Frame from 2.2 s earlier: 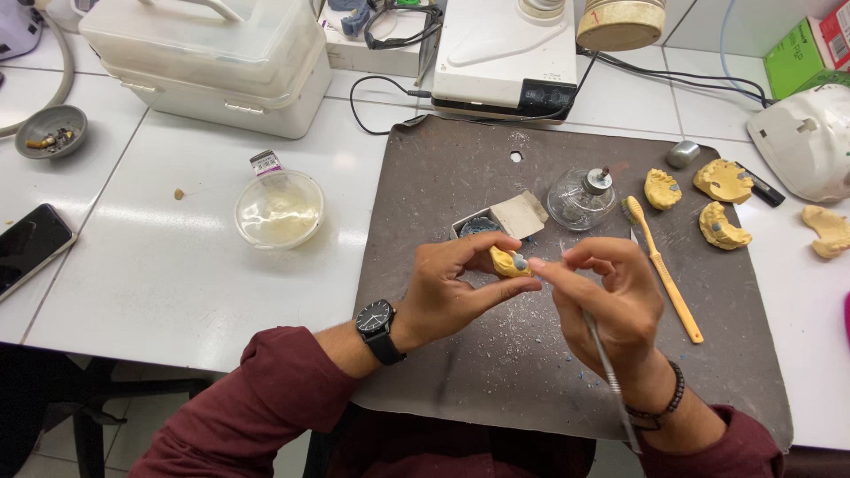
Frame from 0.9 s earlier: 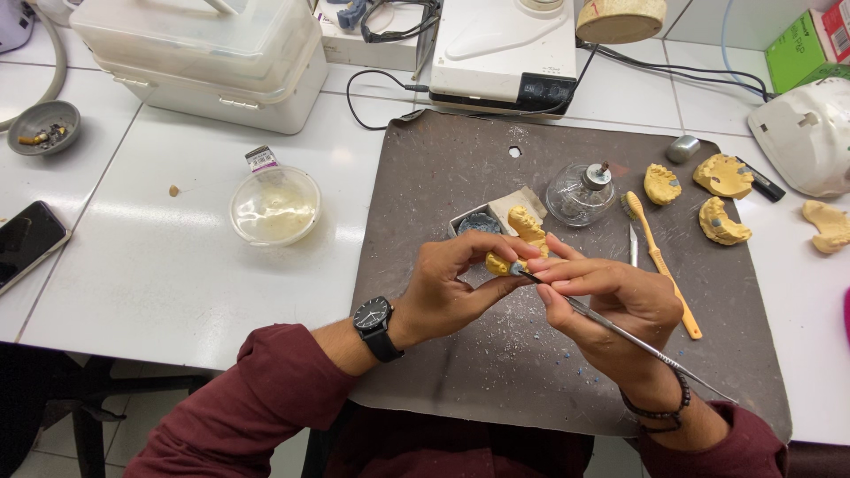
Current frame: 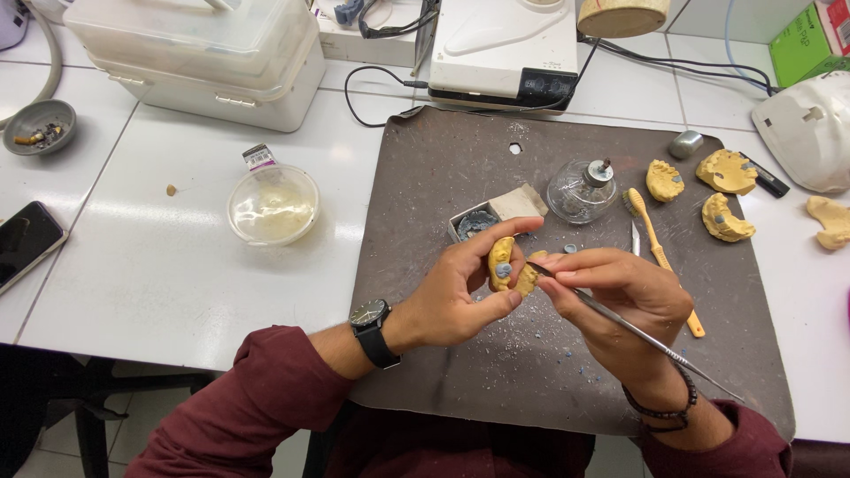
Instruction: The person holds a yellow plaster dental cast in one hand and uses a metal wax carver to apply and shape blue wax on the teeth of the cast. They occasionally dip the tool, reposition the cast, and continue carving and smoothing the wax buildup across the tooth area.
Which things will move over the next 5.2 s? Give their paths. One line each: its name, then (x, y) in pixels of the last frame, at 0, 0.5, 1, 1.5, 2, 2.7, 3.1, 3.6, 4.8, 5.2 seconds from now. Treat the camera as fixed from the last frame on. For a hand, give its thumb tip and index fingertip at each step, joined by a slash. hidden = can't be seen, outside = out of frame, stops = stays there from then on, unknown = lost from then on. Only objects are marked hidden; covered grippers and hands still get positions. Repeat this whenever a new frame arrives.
yellow plaster dental cast with blue wax: (514, 266) (526, 248) (521, 237) (526, 234) (526, 238) (521, 238) (530, 243) (504, 245) (496, 268) (506, 274)
thin metal wax carver: (635, 331) (644, 339) (634, 330) (629, 329) (636, 332) (627, 322) (631, 326) (733, 263) (630, 316) (630, 316)
silver craft knife: (636, 267) (636, 267) (636, 267) (636, 267) (636, 267) (636, 267) (636, 267) (636, 267) (638, 273) (727, 203)
left hand: (519, 296)/(538, 221) (527, 284)/(528, 244) (517, 279)/(516, 249) (517, 269)/(524, 228) (523, 275)/(526, 247) (531, 278)/(529, 191) (532, 283)/(540, 226) (498, 253)/(506, 189) (525, 312)/(522, 248) (532, 318)/(548, 252)
right hand: (548, 284)/(560, 273) (572, 270)/(591, 265) (553, 273)/(562, 264) (547, 272)/(556, 267) (559, 265)/(570, 261) (544, 282)/(551, 271) (545, 279)/(555, 270) (643, 228)/(644, 215) (630, 269)/(645, 247) (738, 208)/(753, 188)

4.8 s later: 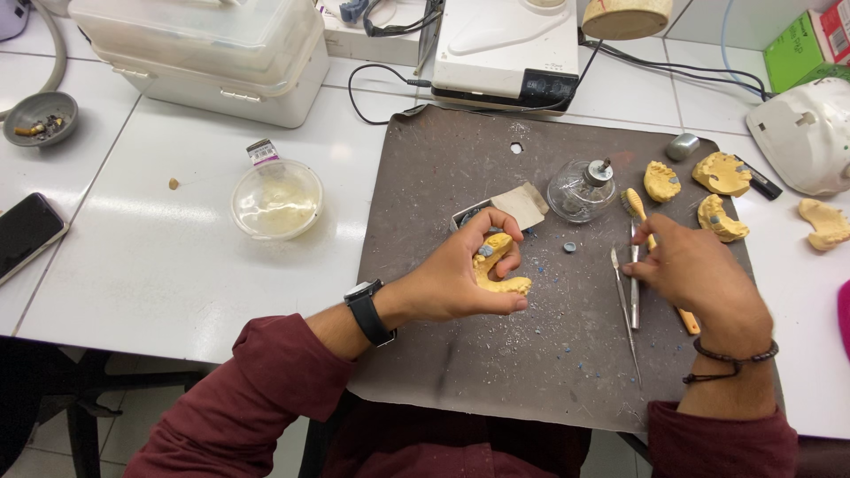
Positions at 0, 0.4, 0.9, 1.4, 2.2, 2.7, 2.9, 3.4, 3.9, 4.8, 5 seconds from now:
yellow plaster dental cast with blue wax: (497, 266) (506, 272) (504, 263) (502, 254) (511, 265) (508, 280) stops
silver craft knife: (635, 272) (725, 203) (653, 280) (601, 291) (607, 323) (610, 328) (611, 328) (614, 318) stops
left hand: (525, 309)/(523, 247) (531, 315)/(548, 250) (531, 297)/(531, 269) (528, 283)/(529, 252) (534, 294)/(539, 223) (532, 320)/(538, 234) (527, 325)/(540, 241) (539, 334)/(542, 238) (534, 323)/(538, 238) stops
right hand: (626, 270)/(642, 248) (734, 209)/(748, 190) (619, 257)/(626, 247) (542, 276)/(538, 253) (534, 287)/(549, 277) (539, 286)/(555, 280) (537, 289)/(555, 283) (542, 284)/(559, 274) (538, 282)/(557, 276) (534, 289)/(552, 284) (531, 288)/(550, 284)

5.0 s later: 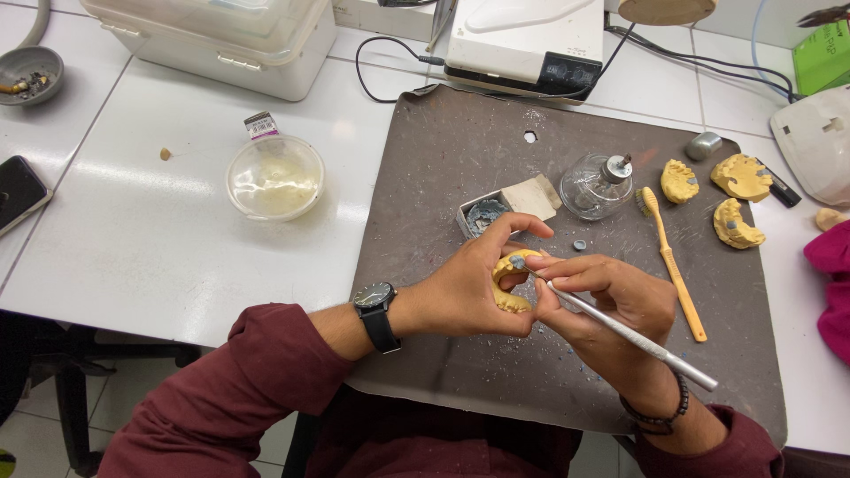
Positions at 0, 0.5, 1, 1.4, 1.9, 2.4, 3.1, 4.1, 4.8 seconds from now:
silver craft knife: (622, 328) (617, 334) (617, 336) (623, 335) (624, 333) (626, 337) (618, 339) (638, 335) (636, 334)
left hand: (531, 322)/(548, 236) (527, 322)/(546, 237) (527, 324)/(547, 239) (531, 318)/(548, 236) (535, 321)/(544, 233) (555, 321)/(553, 237) (545, 305)/(548, 241) (538, 325)/(555, 253) (537, 326)/(553, 253)
right hand: (536, 285)/(556, 282) (534, 286)/(554, 285) (534, 290)/(555, 288) (538, 288)/(558, 288) (542, 286)/(566, 283) (548, 283)/(571, 272) (535, 283)/(554, 277) (557, 280)/(581, 273) (554, 278)/(574, 272)

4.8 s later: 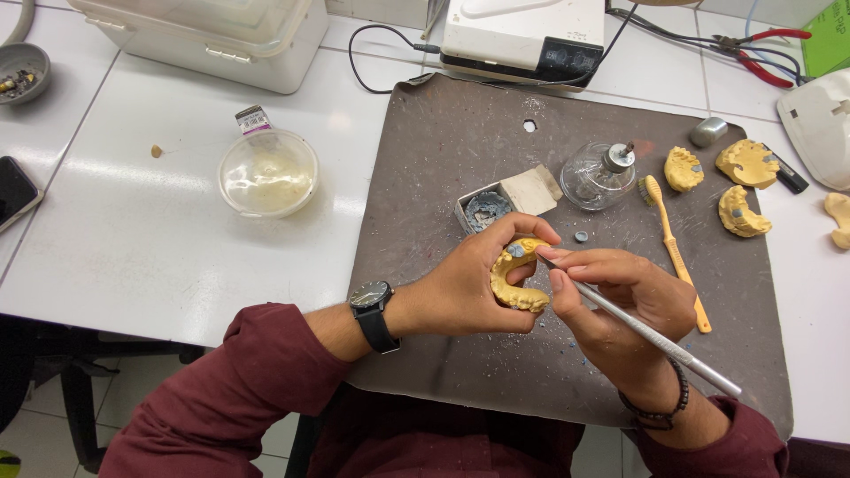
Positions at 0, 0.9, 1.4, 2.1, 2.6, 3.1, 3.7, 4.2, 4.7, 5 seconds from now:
silver craft knife: (639, 327) (637, 325) (636, 324) (617, 335) stops
left hand: (539, 320)/(554, 245) (537, 321)/(551, 246) (543, 320)/(549, 243) (546, 302)/(542, 238) stops
right hand: (556, 271)/(576, 264) (554, 271)/(572, 265) (554, 271)/(570, 265) (538, 279)/(557, 273) stops

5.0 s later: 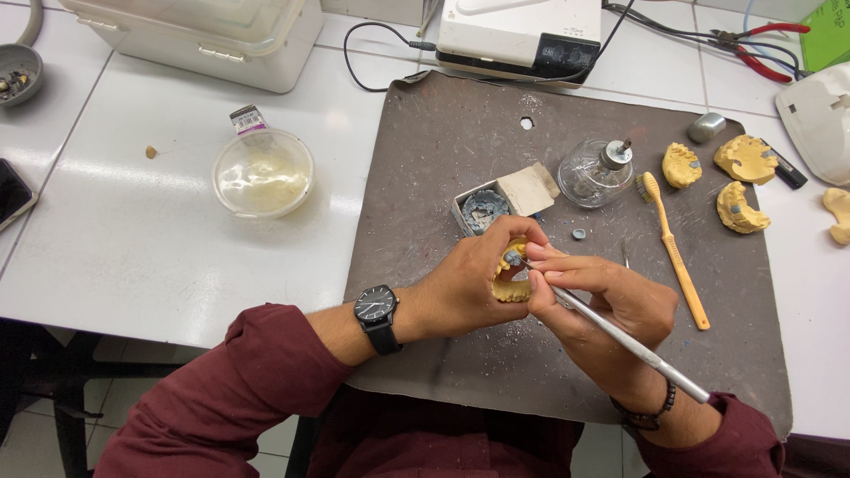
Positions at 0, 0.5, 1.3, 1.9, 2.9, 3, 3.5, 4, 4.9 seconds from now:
silver craft knife: (616, 332) (614, 332) (620, 328) (617, 330) (622, 331) (630, 329) (622, 329) (634, 330) (749, 288)
left hand: (543, 301)/(541, 238) (544, 303)/(541, 238) (542, 304)/(542, 240) (540, 306)/(541, 241) (542, 303)/(541, 241) (539, 304)/(543, 242) (539, 304)/(540, 241) (537, 308)/(543, 244) (537, 321)/(542, 245)
right hand: (533, 276)/(550, 269) (530, 276)/(546, 270) (534, 277)/(550, 271) (533, 274)/(547, 270) (534, 280)/(550, 274) (539, 278)/(557, 275) (532, 280)/(548, 271) (541, 280)/(557, 274) (682, 240)/(685, 234)

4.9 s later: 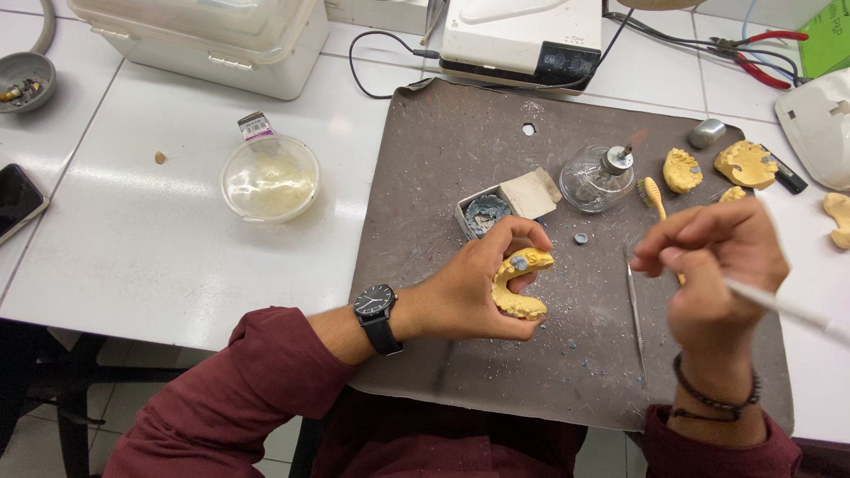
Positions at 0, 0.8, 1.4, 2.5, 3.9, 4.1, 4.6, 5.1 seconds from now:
yellow plaster dental cast with blue wax: (515, 283) (509, 268) (513, 280) (512, 260) stops
thin metal wax carver: (635, 309) (627, 296) (695, 274) (644, 327) (649, 322) (649, 322) (643, 333) (649, 322)
silver craft knife: (750, 292) (626, 216) stops
left hand: (540, 325)/(544, 249) (534, 318)/(550, 242) (526, 324)/(535, 257) (527, 302)/(536, 240) stops
right hand: (683, 245)/(687, 239) (613, 280)/(615, 263) (620, 275)/(604, 248) (549, 263)/(563, 258) (546, 269)/(559, 267) stops

